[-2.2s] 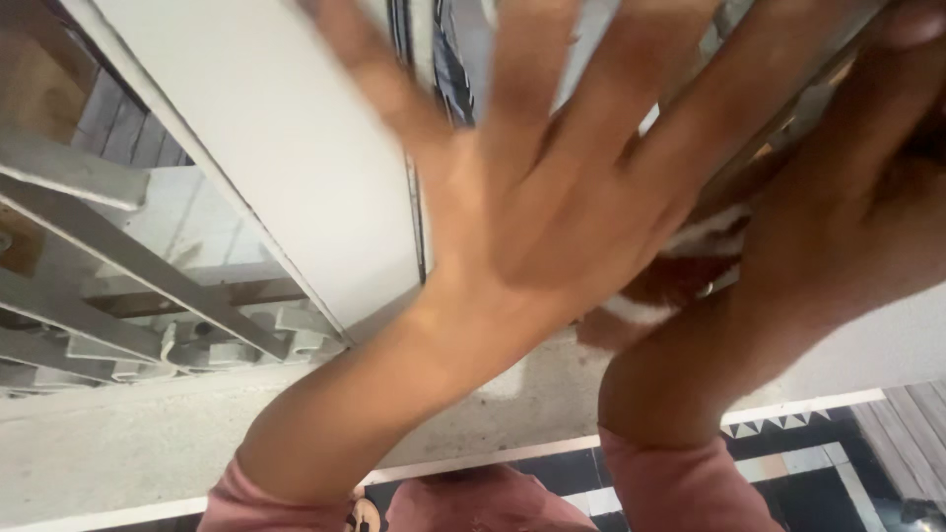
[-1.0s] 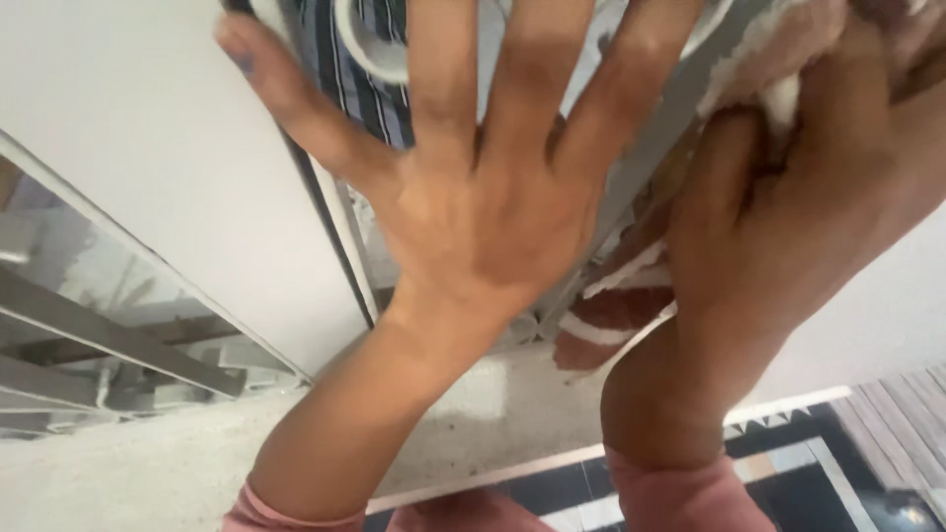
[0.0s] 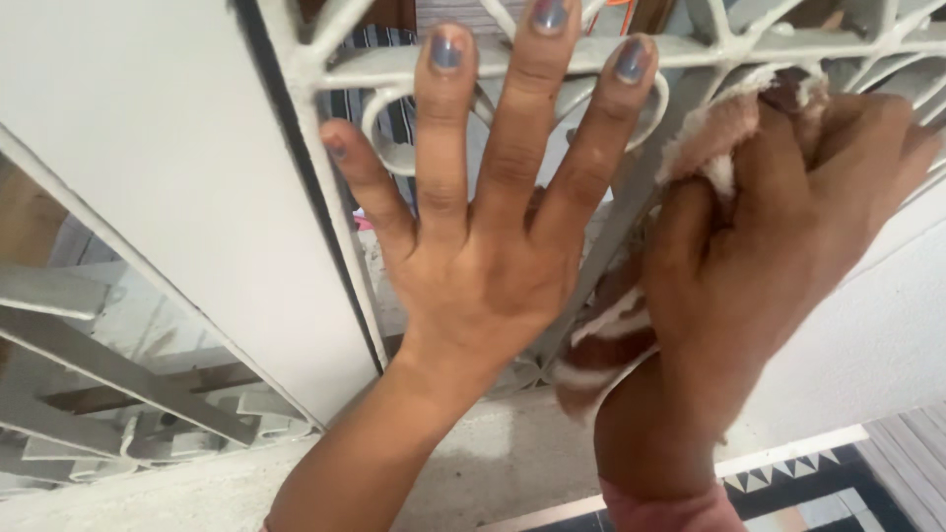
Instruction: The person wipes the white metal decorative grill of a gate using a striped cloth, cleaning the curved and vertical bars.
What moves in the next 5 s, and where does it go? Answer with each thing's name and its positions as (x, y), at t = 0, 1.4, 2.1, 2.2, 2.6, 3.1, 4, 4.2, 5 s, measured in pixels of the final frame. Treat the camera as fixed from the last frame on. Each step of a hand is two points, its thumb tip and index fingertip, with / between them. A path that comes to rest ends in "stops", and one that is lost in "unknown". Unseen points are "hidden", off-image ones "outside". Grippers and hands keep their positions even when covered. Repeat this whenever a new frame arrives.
pink and white striped cloth: (695, 177) (716, 184) (692, 162) (689, 157) (689, 158) (693, 199) (830, 201) (856, 183) (746, 324)
left hand: (560, 163)/(621, 74) (492, 173)/(593, 56) (468, 187)/(576, 71) (466, 185)/(576, 73) (471, 189)/(578, 84) (466, 170)/(604, 67) (703, 236)/(720, 108) (697, 203)/(718, 100) (724, 238)/(706, 224)
right hand: (740, 211)/(738, 154) (730, 188)/(745, 135) (712, 181)/(741, 123) (712, 189)/(738, 132) (731, 184)/(742, 139) (727, 225)/(740, 157) (874, 182)/(909, 92) (858, 170)/outside (702, 328)/(737, 305)

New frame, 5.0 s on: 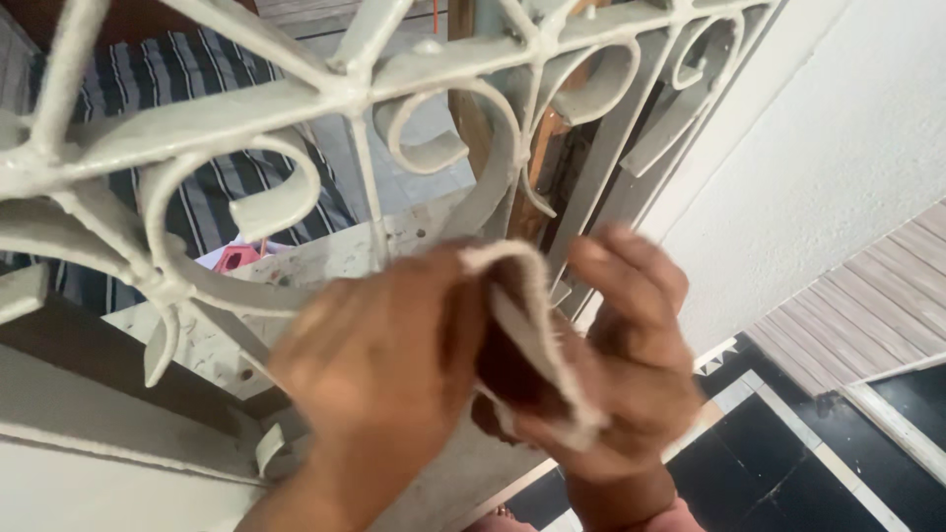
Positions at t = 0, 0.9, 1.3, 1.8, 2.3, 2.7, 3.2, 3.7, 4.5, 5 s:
pink and white striped cloth: (525, 343) (607, 124) (620, 102) (613, 132) (600, 117) (741, 132) (711, 104) (717, 113) (748, 121) (768, 199)
left hand: (473, 265)/(455, 252) (501, 190)/(501, 74) (520, 195)/(508, 83) (493, 184)/(490, 117) (513, 176)/(494, 91) (507, 177)/(497, 84) (529, 135)/(543, 69) (563, 140)/(557, 62) (559, 176)/(518, 67) (511, 175)/(483, 95)
right hand: (499, 347)/(527, 315) (619, 132)/(600, 128) (600, 131)/(593, 108) (609, 140)/(614, 124) (580, 154)/(588, 125) (724, 160)/(701, 128) (695, 166)/(694, 119) (704, 139)/(691, 115) (703, 136)/(719, 127) (739, 143)/(741, 113)

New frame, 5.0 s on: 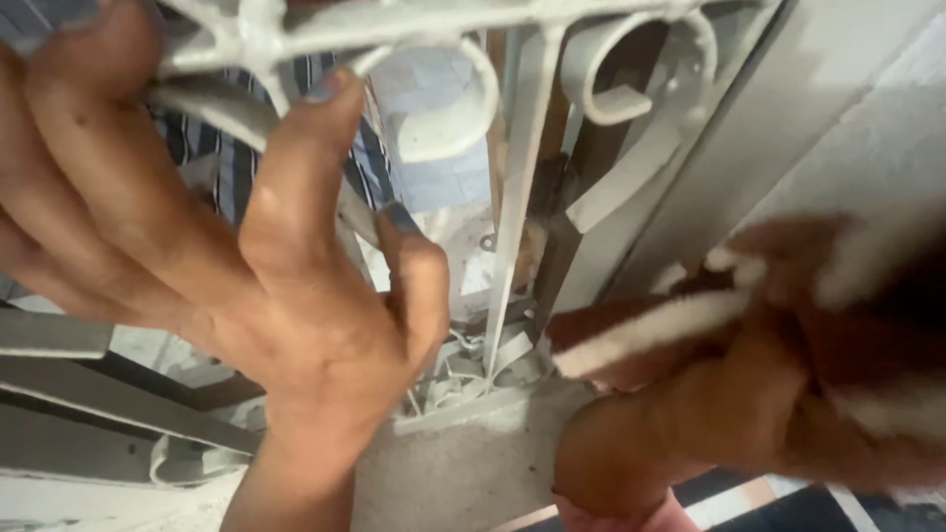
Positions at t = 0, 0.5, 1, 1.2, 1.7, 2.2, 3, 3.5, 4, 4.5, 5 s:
pink and white striped cloth: (754, 303) (609, 144) (565, 154) (762, 166) (711, 190) (451, 217) (457, 222) (386, 249) (612, 142) (590, 254) (407, 297)
left hand: (383, 214)/(310, 107) (398, 216)/(288, 120) (396, 219)/(296, 121) (402, 228)/(301, 113) (391, 220)/(318, 101) (430, 214)/(306, 110) (393, 279)/(298, 149) (389, 297)/(269, 213) (387, 309)/(298, 175) (379, 319)/(295, 189) (357, 290)/(299, 180)
right hand: (724, 210)/(730, 168) (600, 201)/(589, 141) (559, 209)/(549, 169) (659, 220)/(635, 176) (609, 242)/(589, 188) (462, 242)/(459, 202) (443, 271)/(435, 219) (450, 211)/(455, 165) (500, 188)/(504, 146) (472, 210)/(473, 163) (399, 250)/(391, 199)

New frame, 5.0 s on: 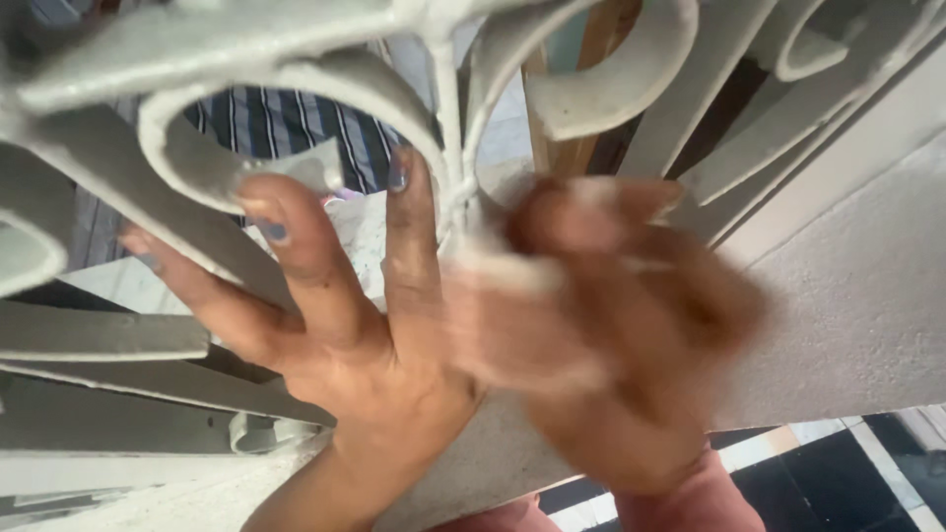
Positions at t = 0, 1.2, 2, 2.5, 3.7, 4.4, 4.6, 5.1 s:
pink and white striped cloth: (525, 288) (481, 269) (708, 134) (658, 155) (614, 232) (611, 183) (592, 270) (600, 250)
left hand: (451, 276)/(389, 159) (475, 252)/(387, 170) (490, 292)/(392, 178) (493, 295)/(396, 170) (485, 305)/(386, 183) (489, 301)/(390, 176) (489, 305)/(391, 187) (479, 309)/(378, 183)
right hand: (514, 237)/(503, 179) (455, 310)/(458, 233) (628, 241)/(635, 120) (646, 260)/(634, 157) (683, 244)/(632, 190) (652, 214)/(620, 160) (651, 277)/(612, 242) (648, 260)/(616, 232)

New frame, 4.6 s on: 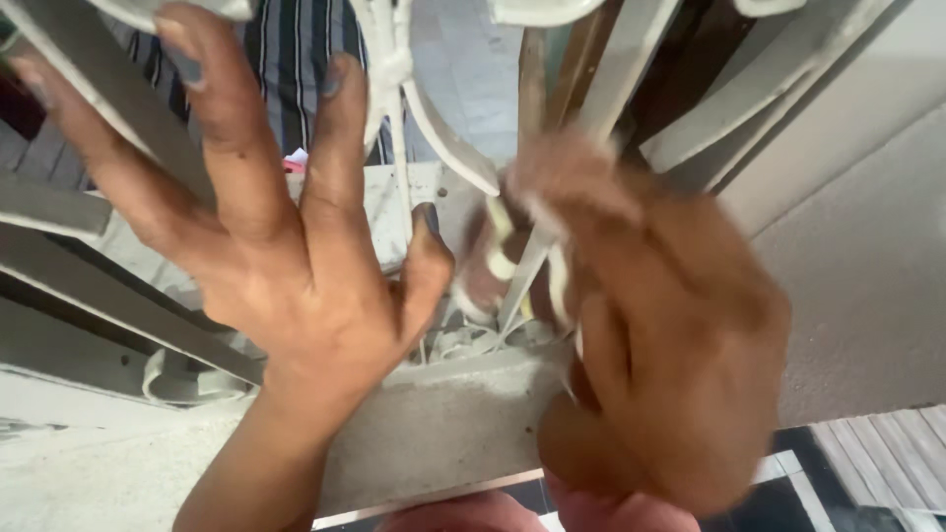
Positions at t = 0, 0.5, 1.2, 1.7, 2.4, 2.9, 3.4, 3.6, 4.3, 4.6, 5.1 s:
pink and white striped cloth: (540, 214) (549, 189) (494, 208) (181, 168) (333, 188) (319, 185) (302, 170) (314, 133) (316, 182) (302, 121) (321, 140)
left hand: (425, 231)/(338, 87) (414, 233)/(323, 77) (396, 277)/(350, 164) (265, 259)/(163, 220) (325, 252)/(276, 188) (279, 188)/(269, 124) (280, 167)/(285, 148) (276, 183)/(303, 141) (322, 197)/(317, 187) (313, 167)/(321, 132) (317, 189)/(318, 141)
right hand: (597, 226)/(564, 187) (595, 205)/(566, 169) (485, 260)/(506, 223) (347, 285)/(381, 166) (370, 211)/(465, 50) (422, 200)/(458, 61) (442, 189)/(458, 50) (435, 183)/(467, 59) (417, 181)/(458, 54) (388, 173)/(438, 49) (415, 176)/(461, 45)

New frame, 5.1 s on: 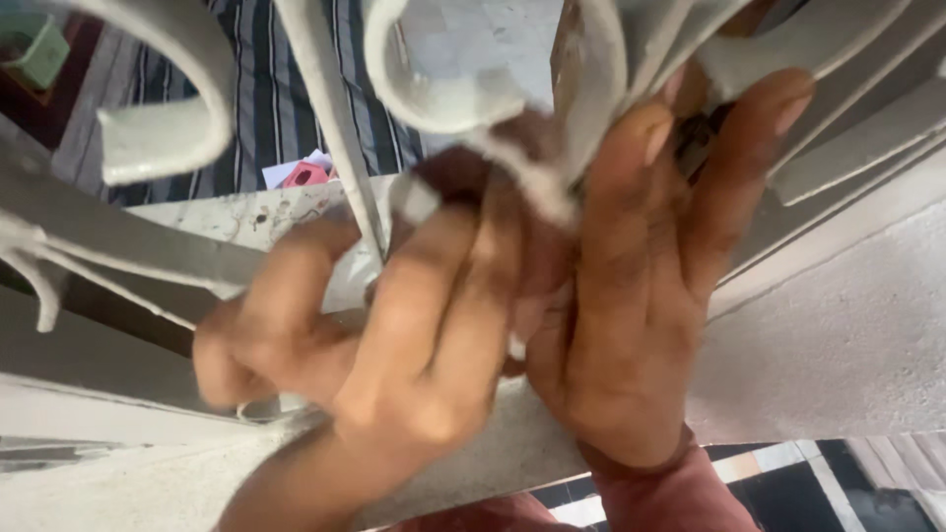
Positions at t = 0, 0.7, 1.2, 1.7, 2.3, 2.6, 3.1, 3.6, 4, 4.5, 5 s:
pink and white striped cloth: (495, 185) (501, 212) (470, 292) (454, 315) (374, 237) (393, 200) (378, 177) (378, 164) (382, 241) (367, 244) (334, 183)
left hand: (487, 231)/(494, 187) (441, 229)/(460, 206) (436, 377)/(430, 356) (481, 458)/(473, 395) (419, 326)/(426, 284) (362, 259)/(321, 213) (344, 235)/(318, 196) (370, 232)/(326, 186) (393, 268)/(353, 239) (410, 273)/(348, 228) (374, 226)/(305, 186)
right hand: (572, 214)/(662, 98) (550, 230)/(654, 97) (430, 411)/(417, 400) (504, 502)/(459, 408) (431, 270)/(441, 212) (475, 266)/(481, 181) (452, 251)/(480, 174) (461, 260)/(458, 169) (466, 270)/(454, 171) (449, 284)/(441, 191) (464, 292)/(441, 207)

